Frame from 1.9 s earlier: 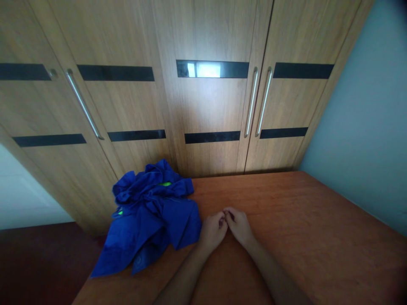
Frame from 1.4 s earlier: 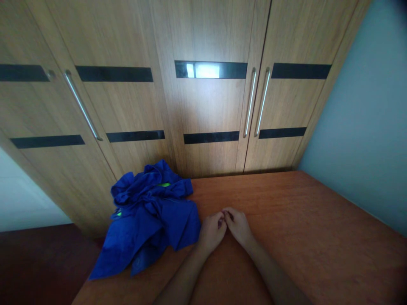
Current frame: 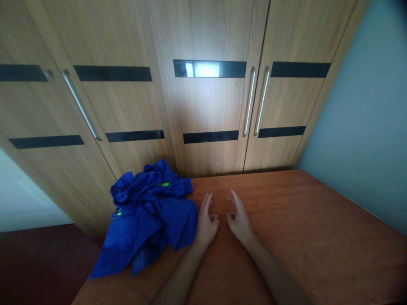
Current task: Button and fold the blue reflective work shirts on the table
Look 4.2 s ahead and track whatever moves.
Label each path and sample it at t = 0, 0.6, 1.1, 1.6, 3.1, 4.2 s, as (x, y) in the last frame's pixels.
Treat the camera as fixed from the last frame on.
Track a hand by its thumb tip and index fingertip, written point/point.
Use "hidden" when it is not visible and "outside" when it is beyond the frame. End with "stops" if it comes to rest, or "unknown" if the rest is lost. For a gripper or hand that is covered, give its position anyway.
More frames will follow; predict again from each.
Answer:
bright blue reflective work shirt: (151, 222) (151, 222) (151, 222) (151, 222) (154, 220) (213, 241)
darker blue reflective work shirt: (158, 178) (158, 178) (158, 178) (158, 178) (159, 177) (146, 201)
left hand: (214, 221)/(211, 194) (215, 207)/(213, 196) (219, 212)/(222, 217) (220, 212)/(224, 218) (151, 195)/(148, 187) (195, 207)/(195, 192)
right hand: (230, 216)/(232, 192) (230, 205)/(233, 192) (223, 213)/(220, 219) (223, 213)/(221, 219) (221, 215)/(218, 216) (250, 198)/(250, 189)

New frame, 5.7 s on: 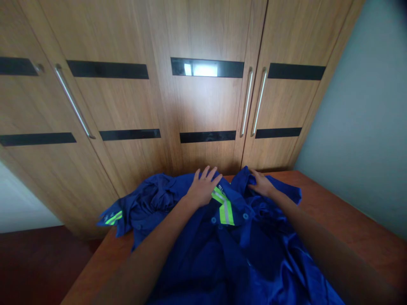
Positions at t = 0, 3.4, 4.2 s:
left hand: (211, 194)/(222, 177) outside/(234, 280) outside/(225, 286)
right hand: (251, 184)/(249, 171) (278, 221)/(278, 221) (262, 264)/(254, 244)

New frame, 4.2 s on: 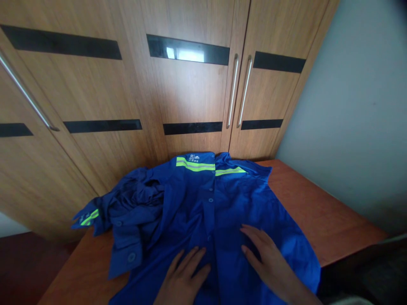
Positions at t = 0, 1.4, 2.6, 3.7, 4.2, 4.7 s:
left hand: (187, 304)/(211, 268) (208, 290)/(221, 271) (226, 240)/(229, 248) unknown
right hand: (245, 245)/(238, 228) (229, 255)/(224, 239) (244, 253)/(235, 250) (242, 238)/(238, 242) (241, 269)/(237, 242) (233, 275)/(227, 256)

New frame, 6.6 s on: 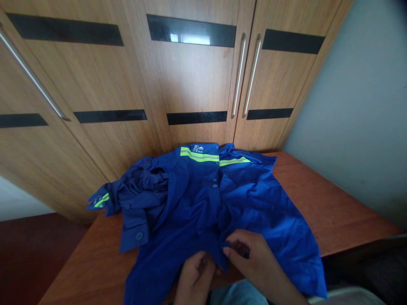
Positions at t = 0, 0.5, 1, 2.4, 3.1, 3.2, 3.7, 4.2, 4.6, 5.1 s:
left hand: (219, 255)/(223, 271) (220, 250)/(218, 263) (225, 248)/(224, 262) unknown
right hand: (227, 249)/(225, 256) (227, 255)/(226, 245) (234, 247)/(226, 245) (241, 231)/(236, 225) (248, 217)/(247, 208) (247, 221)/(246, 212) (231, 229)/(229, 228) (228, 227)/(227, 231) (233, 227)/(230, 231) (237, 216)/(237, 224)

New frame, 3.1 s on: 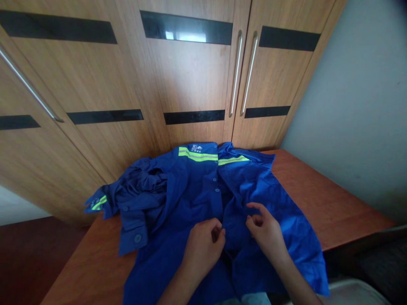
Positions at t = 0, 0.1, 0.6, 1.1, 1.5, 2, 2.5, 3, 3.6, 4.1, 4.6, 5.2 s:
left hand: (221, 230)/(222, 238) (222, 234)/(223, 241) (215, 233)/(219, 230) (218, 229)/(224, 230) (222, 223)/(224, 225) (224, 220)/(227, 222) (223, 215)/(228, 218) (221, 215)/(227, 216) (225, 213)/(224, 216) (222, 216)/(223, 215) (223, 218)/(225, 220) (223, 226)/(228, 227)
right hand: (247, 216)/(246, 206) (247, 219)/(245, 210) (231, 228)/(229, 227) (227, 225)/(227, 229) (233, 226)/(229, 229) (237, 214)/(236, 223) (231, 212)/(230, 219) (229, 216)/(225, 215) (228, 218)/(222, 214) (227, 214)/(225, 217) (228, 212)/(228, 220) (236, 208)/(232, 201)

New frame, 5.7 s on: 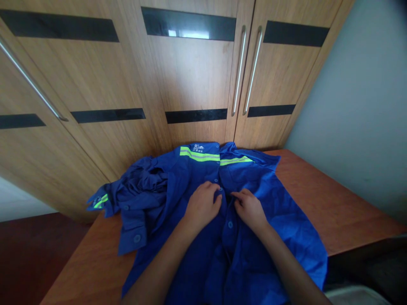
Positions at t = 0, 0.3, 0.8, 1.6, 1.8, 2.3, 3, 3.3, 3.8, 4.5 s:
left hand: (220, 196)/(224, 193) (220, 200)/(224, 199) (220, 199)/(225, 198) (218, 203)/(221, 202) (219, 204)/(219, 204) (217, 192)/(217, 194) stops
right hand: (239, 200)/(230, 193) (240, 198)/(235, 197) (233, 197)/(226, 198) (231, 200)/(230, 199) (230, 198)/(229, 199) (225, 189)/(225, 191) (224, 192)/(222, 190) (222, 192)/(221, 190) (224, 196)/(217, 195) (226, 192)/(223, 195)

